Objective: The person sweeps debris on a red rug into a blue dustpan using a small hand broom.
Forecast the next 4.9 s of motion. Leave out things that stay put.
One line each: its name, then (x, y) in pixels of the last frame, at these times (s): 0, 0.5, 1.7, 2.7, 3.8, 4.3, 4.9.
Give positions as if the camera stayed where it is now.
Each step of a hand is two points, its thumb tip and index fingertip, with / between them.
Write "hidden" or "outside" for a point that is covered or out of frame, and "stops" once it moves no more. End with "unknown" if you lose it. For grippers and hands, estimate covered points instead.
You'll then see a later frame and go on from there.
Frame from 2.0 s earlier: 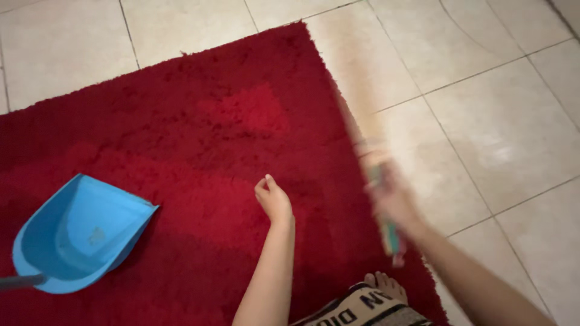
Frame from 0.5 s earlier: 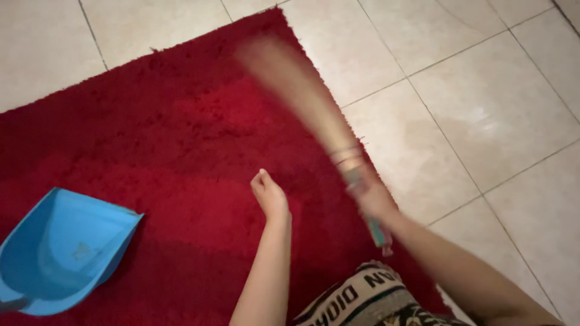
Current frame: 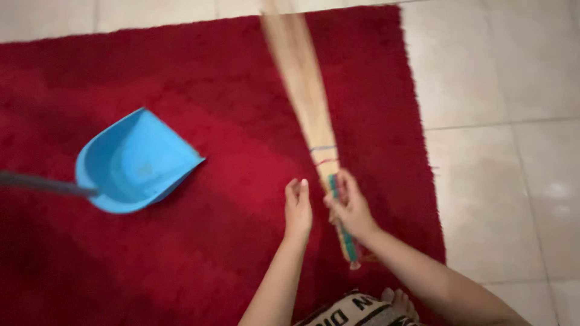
straw hand broom with colorful handle: (316, 127) (283, 169) (466, 265) (372, 294) outside outside outside
left hand: (302, 181)/(297, 178) (311, 201)/(313, 199) (302, 234)/(292, 225) (320, 226)/(314, 221) (336, 234)/(327, 224) (346, 243)/(338, 234) (358, 250)/(352, 239)
right hand: (328, 199)/(336, 171) (311, 213)/(312, 174) (447, 278)/(456, 273) outside/(390, 315) outside outside outside

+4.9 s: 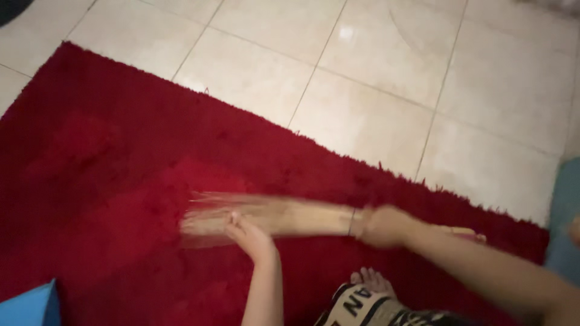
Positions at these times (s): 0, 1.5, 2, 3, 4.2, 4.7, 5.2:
straw hand broom with colorful handle: (326, 220) (476, 187) outside (460, 176) (364, 170) (382, 194) (395, 233)
left hand: (233, 211)/(231, 208) (469, 210)/(438, 189) (431, 321)/(436, 294) (469, 195)/(444, 177) (352, 183)/(350, 153) (363, 198)/(359, 177) (379, 225)/(391, 206)
right hand: (356, 221)/(347, 204) (508, 235)/(502, 233) (455, 264)/(458, 255) (428, 301)/(423, 285) (391, 300)/(386, 285) (388, 301)/(382, 287) (378, 303)/(372, 288)

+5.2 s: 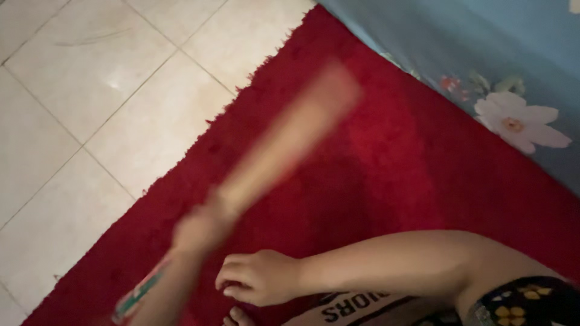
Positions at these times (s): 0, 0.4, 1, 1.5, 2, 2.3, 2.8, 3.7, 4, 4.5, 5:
straw hand broom with colorful handle: (237, 193) (175, 178) (199, 186) (142, 175) (171, 163) (221, 181) (250, 175) (291, 176) (219, 116) (249, 116) (224, 115)
left hand: (220, 210)/(210, 188) (186, 184)/(156, 176) (192, 193)/(177, 196) (168, 171)/(154, 186) (184, 173)/(166, 181) (211, 192)/(200, 187) (247, 181)/(224, 178) (271, 171)/(269, 158) (230, 118)/(213, 129) (257, 131)/(233, 130) (236, 131)/(213, 134)
right hand: (226, 295)/(219, 289) (260, 163)/(260, 160) (238, 219)/(236, 212) (236, 226)/(235, 220) (238, 228)/(237, 224) (237, 228)/(234, 222) (223, 233)/(222, 229) (204, 236)/(199, 230) (215, 218)/(210, 212) (215, 223)/(213, 220) (217, 223)/(213, 220)

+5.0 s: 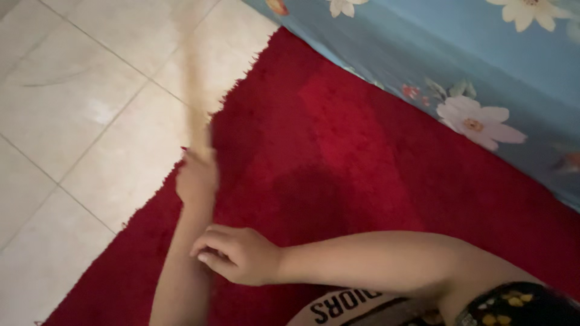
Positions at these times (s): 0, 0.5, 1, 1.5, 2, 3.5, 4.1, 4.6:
straw hand broom with colorful handle: (201, 140) (194, 167) (227, 196) (245, 219) (198, 206) (137, 260) (100, 268) (143, 300)
left hand: (215, 155)/(192, 160) (204, 186)/(183, 192) (214, 221)/(199, 217) (221, 230)/(207, 219) (196, 213)/(177, 217) (140, 280)/(115, 284) (115, 276)/(101, 295) (126, 318)/(107, 322)
right hand: (201, 259)/(196, 255) (201, 266)/(197, 262) (205, 266)/(201, 262) (203, 264)/(199, 259) (209, 260)/(205, 256) (220, 266)/(217, 266) (223, 261)/(219, 260) (223, 264)/(219, 261)

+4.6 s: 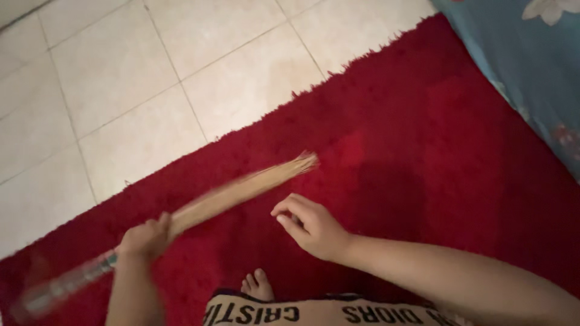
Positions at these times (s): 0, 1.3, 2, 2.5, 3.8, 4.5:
straw hand broom with colorful handle: (186, 217) (220, 149) (290, 160) (225, 130) (330, 159) (339, 204)
left hand: (169, 225)/(155, 221) (237, 154)/(221, 165) (288, 170)/(267, 166) (235, 133)/(215, 143) (329, 174)/(308, 161) (298, 204)/(293, 195)
right hand: (281, 220)/(277, 216) (278, 218)/(274, 213) (270, 214)/(266, 209) (274, 218)/(271, 214) (321, 166)/(330, 167) (286, 199)/(290, 222)

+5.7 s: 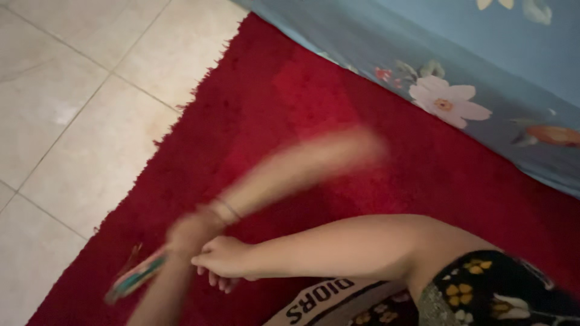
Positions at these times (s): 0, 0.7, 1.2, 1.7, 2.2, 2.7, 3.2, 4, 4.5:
straw hand broom with colorful handle: (245, 197) (127, 146) (112, 145) (292, 201) (209, 158) (158, 187) (188, 218) (227, 215) (233, 233)
left hand: (205, 221)/(189, 220) (142, 180)/(133, 193) (136, 179)/(128, 187) (246, 206)/(241, 206) (192, 198)/(174, 202) (140, 234)/(130, 241) (149, 254)/(136, 253) (183, 250)/(176, 252) (177, 256)/(170, 258)
right hand: (193, 260)/(201, 273) (196, 261)/(205, 276) (193, 260)/(202, 275) (208, 249)/(214, 263) (197, 262)/(204, 274) (197, 263)/(205, 275) (199, 267)/(207, 279) (203, 268)/(211, 279) (207, 261)/(215, 273)

